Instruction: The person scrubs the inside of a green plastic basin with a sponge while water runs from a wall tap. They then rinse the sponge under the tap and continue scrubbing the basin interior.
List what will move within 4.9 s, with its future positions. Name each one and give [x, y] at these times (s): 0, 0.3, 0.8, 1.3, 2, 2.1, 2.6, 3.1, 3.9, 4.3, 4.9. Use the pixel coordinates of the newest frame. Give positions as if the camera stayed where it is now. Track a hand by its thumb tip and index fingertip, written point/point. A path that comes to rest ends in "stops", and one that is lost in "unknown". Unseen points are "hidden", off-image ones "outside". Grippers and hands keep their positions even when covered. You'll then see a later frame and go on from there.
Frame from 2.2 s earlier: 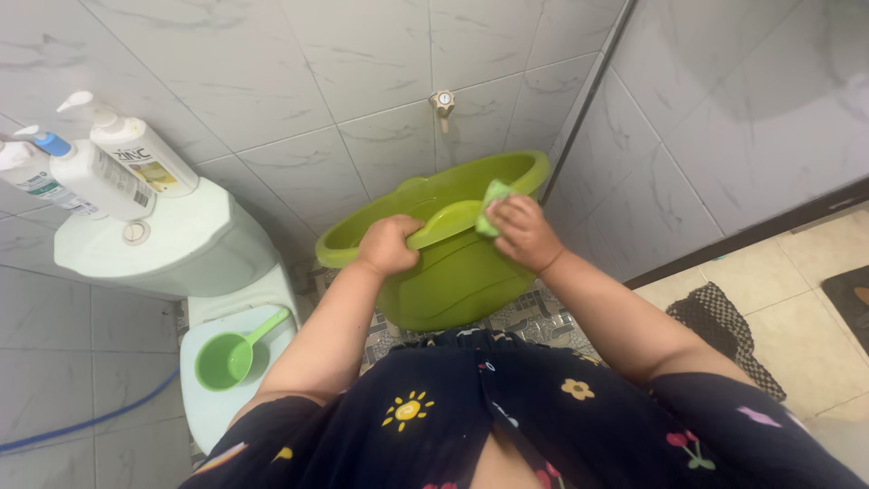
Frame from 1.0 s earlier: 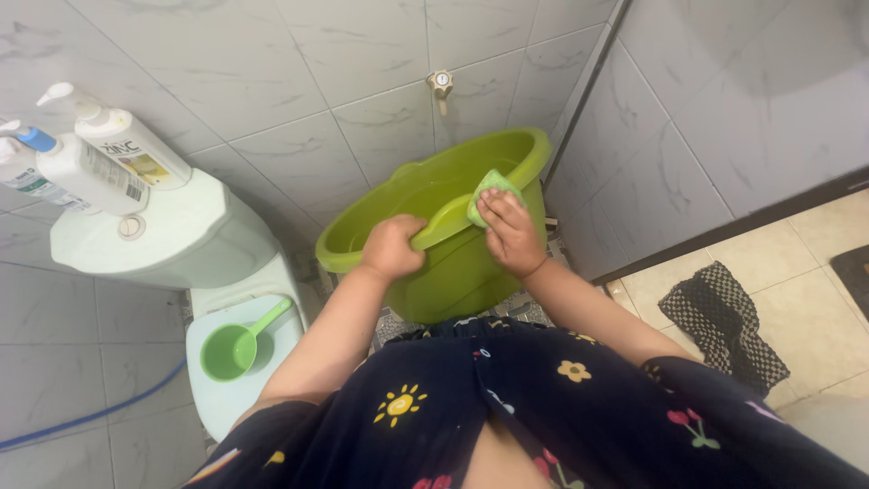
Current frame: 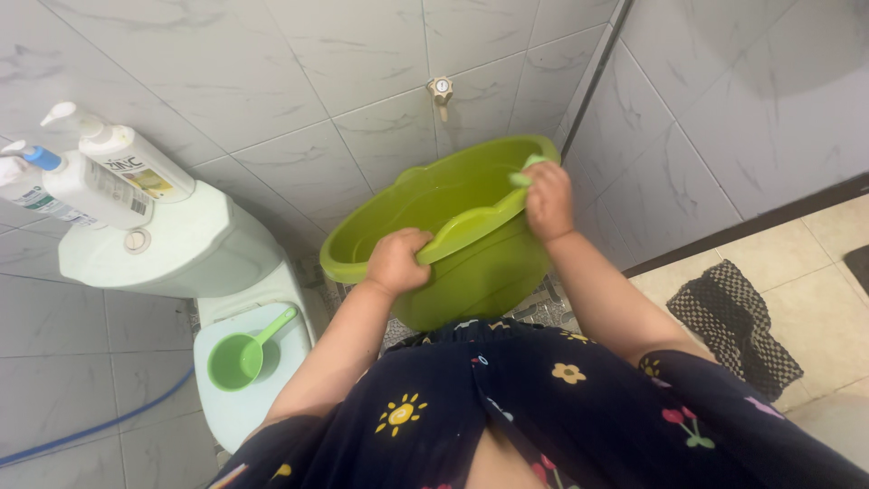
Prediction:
large green plastic basin: [445, 231] [447, 233] [453, 232] [452, 236] [459, 220] [457, 219] [439, 223] [434, 227] [439, 224] [434, 224] [423, 226]
green and yellow sponge: [530, 171] [571, 183] [553, 208] [568, 180] [557, 218] [553, 220] [512, 230] [549, 185] [553, 198] [531, 217] [507, 227]
left hand: [421, 260]/[432, 240] [418, 268]/[430, 247] [423, 277]/[435, 255] [432, 301]/[444, 275] [421, 327]/[426, 308] [428, 328]/[433, 293] [445, 293]/[447, 270] [426, 288]/[435, 262] [408, 313]/[415, 300] [418, 303]/[425, 276] [454, 297]/[459, 261]
right hand: [536, 183]/[520, 177] [591, 172]/[579, 166] [560, 213]/[556, 197] [573, 177]/[562, 172] [560, 214]/[554, 203] [556, 214]/[550, 204] [517, 228]/[509, 222] [555, 181]/[538, 181] [549, 199]/[536, 194] [530, 216]/[526, 205] [510, 224]/[504, 220]

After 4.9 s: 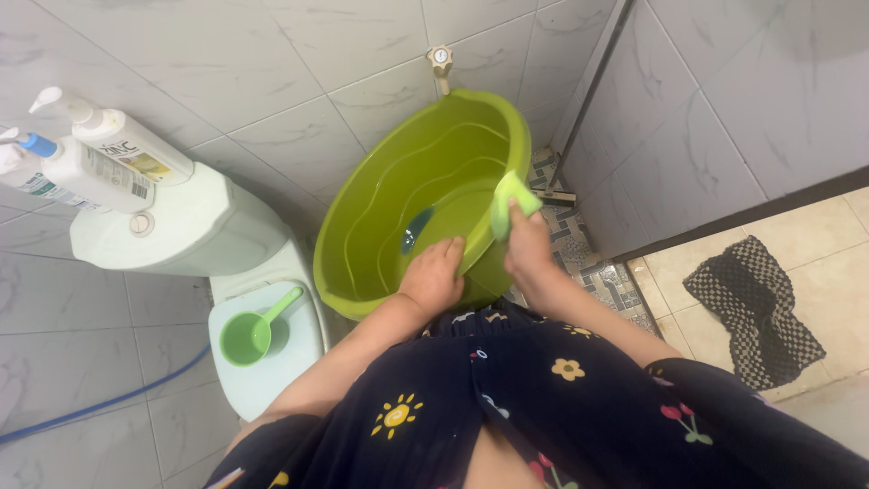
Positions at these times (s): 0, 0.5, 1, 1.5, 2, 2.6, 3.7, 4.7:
large green plastic basin: [424, 204] [430, 202] [422, 200] [433, 203] [433, 205] [451, 194] [428, 199] [447, 205]
green and yellow sponge: [512, 202] [549, 139] [502, 210] [538, 172] [520, 187] [521, 207] [494, 211] [542, 186]
left hand: [456, 276]/[461, 240] [468, 281]/[477, 246] [443, 288]/[450, 249] [449, 299]/[461, 264] [420, 322]/[432, 297] [396, 305]/[408, 288] [460, 298]/[458, 255] [469, 299]/[483, 261]
right hand: [515, 200]/[509, 195] [549, 133]/[541, 141] [501, 206]/[498, 202] [539, 163]/[539, 170] [523, 181]/[521, 181] [520, 204]/[514, 197] [498, 205]/[499, 197] [544, 176]/[550, 177]

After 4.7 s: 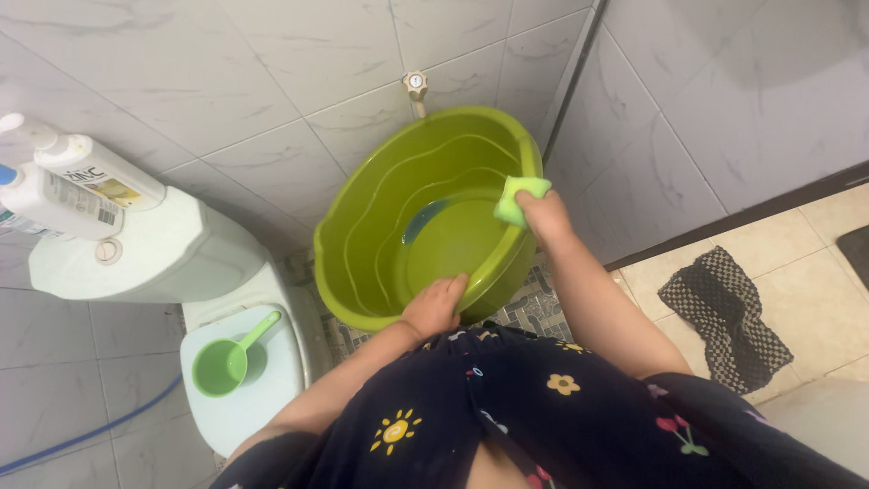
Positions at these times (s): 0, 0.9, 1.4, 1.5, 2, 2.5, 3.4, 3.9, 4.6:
large green plastic basin: [429, 220] [424, 215] [426, 218] [425, 216] [418, 211] [400, 208] [399, 203] [417, 197] [418, 191]
green and yellow sponge: [520, 200] [538, 224] [542, 242] [540, 243] [534, 230] [450, 227] [445, 227] [428, 291] [367, 208]
left hand: [454, 312]/[466, 274] [448, 316]/[466, 295] [424, 333]/[437, 307] [416, 328]/[426, 306] [406, 328]/[414, 312] [427, 261]/[415, 246] [346, 279]/[307, 273] [334, 271]/[320, 275] [335, 266]/[320, 268]
right hand: [521, 190]/[527, 191] [537, 220]/[537, 219] [539, 238]/[542, 233] [537, 236]/[544, 229] [534, 229]/[544, 223] [470, 227]/[449, 207] [452, 236]/[452, 225] [439, 289]/[438, 289] [375, 216]/[368, 210]

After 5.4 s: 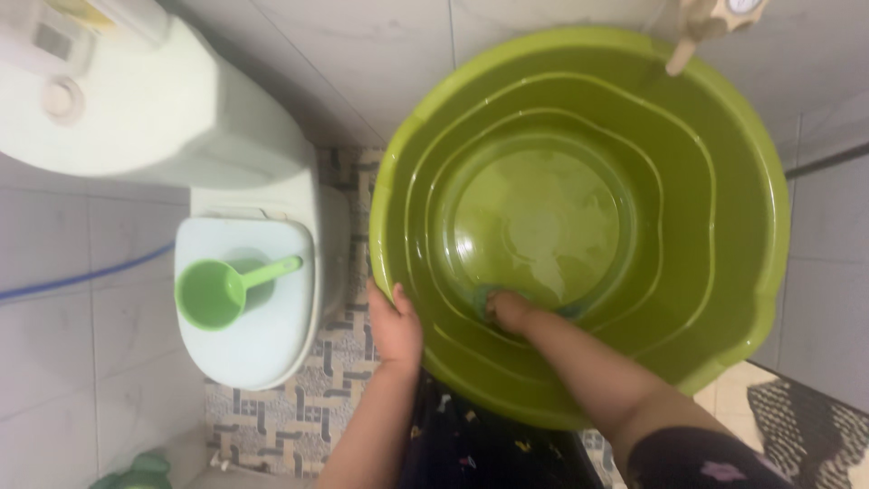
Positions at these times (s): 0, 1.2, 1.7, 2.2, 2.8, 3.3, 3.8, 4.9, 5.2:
large green plastic basin: [577, 224] [584, 227] [586, 229] [590, 231] [594, 242] [590, 246] [598, 240] [591, 234] [590, 241]
green and yellow sponge: [486, 302] [477, 164] [497, 153] [539, 138] [512, 134] [472, 163] [428, 224] [425, 219] [423, 268]
left hand: [398, 287]/[373, 274] [408, 305]/[367, 272] [408, 306]/[370, 270] [421, 192]/[388, 134] [432, 141]/[420, 98] [433, 146]/[422, 101] [430, 140]/[417, 96] [425, 142]/[414, 105] [428, 140]/[416, 108]
right hand: [493, 314]/[486, 313] [494, 146]/[492, 145] [489, 169]/[495, 147] [520, 157]/[536, 130] [489, 154]/[491, 135] [476, 172]/[470, 163] [439, 233]/[432, 222] [430, 226]/[420, 213] [431, 275]/[418, 256]

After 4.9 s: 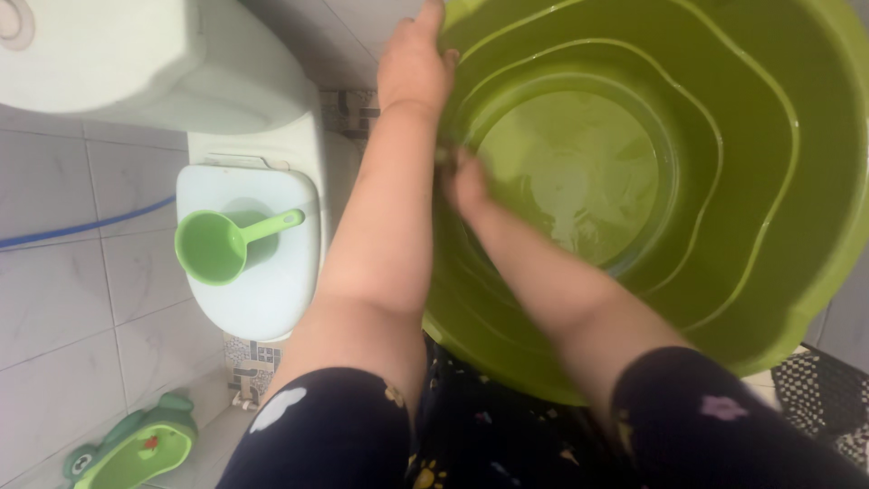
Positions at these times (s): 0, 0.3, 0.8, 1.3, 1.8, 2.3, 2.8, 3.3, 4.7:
large green plastic basin: [629, 177] [627, 184] [631, 183] [625, 190] [620, 195] [626, 202] [629, 203] [614, 202] [589, 197]
green and yellow sponge: [447, 158] [444, 210] [452, 182] [473, 102] [504, 53] [593, 28] [709, 28] [696, 23] [738, 234]
left hand: [450, 56]/[438, 9] [454, 54]/[441, 12] [461, 52]/[445, 15] [466, 53]/[450, 20] [464, 57]/[451, 22] [467, 63]/[455, 25] [468, 66]/[456, 31] [470, 68]/[457, 34] [465, 80]/[457, 54]
right hand: [452, 165]/[442, 152] [452, 217]/[439, 198] [453, 188]/[442, 167] [478, 117]/[477, 89] [520, 75]/[506, 52] [571, 55]/[561, 28] [685, 47]/[680, 21] [687, 37]/[675, 21] [726, 249]/[730, 240]

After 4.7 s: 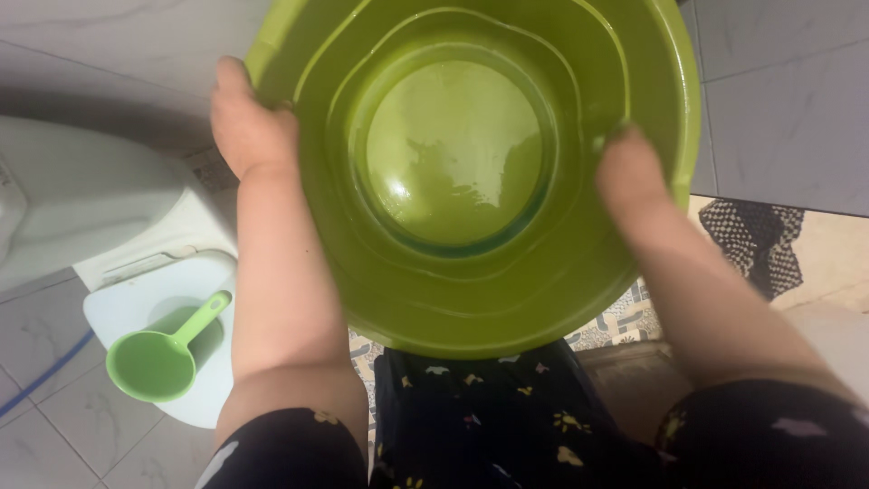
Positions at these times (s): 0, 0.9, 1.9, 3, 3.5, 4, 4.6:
large green plastic basin: [475, 152] [462, 172] [458, 182] [482, 179] [458, 157] [463, 152] [465, 156]
green and yellow sponge: [611, 136] [560, 259] [566, 257] [437, 307] [391, 301] [312, 233] [319, 229]
left hand: [276, 106]/[250, 85] [277, 107]/[238, 83] [297, 251]/[261, 252] [291, 252]/[242, 252] [280, 248]/[247, 254] [266, 233]/[263, 255] [273, 236]/[263, 256]
right hand: [606, 155]/[608, 144] [564, 262]/[569, 252] [579, 270]/[567, 259] [442, 312]/[428, 310] [403, 304]/[385, 304] [324, 244]/[305, 233] [326, 236]/[314, 228]

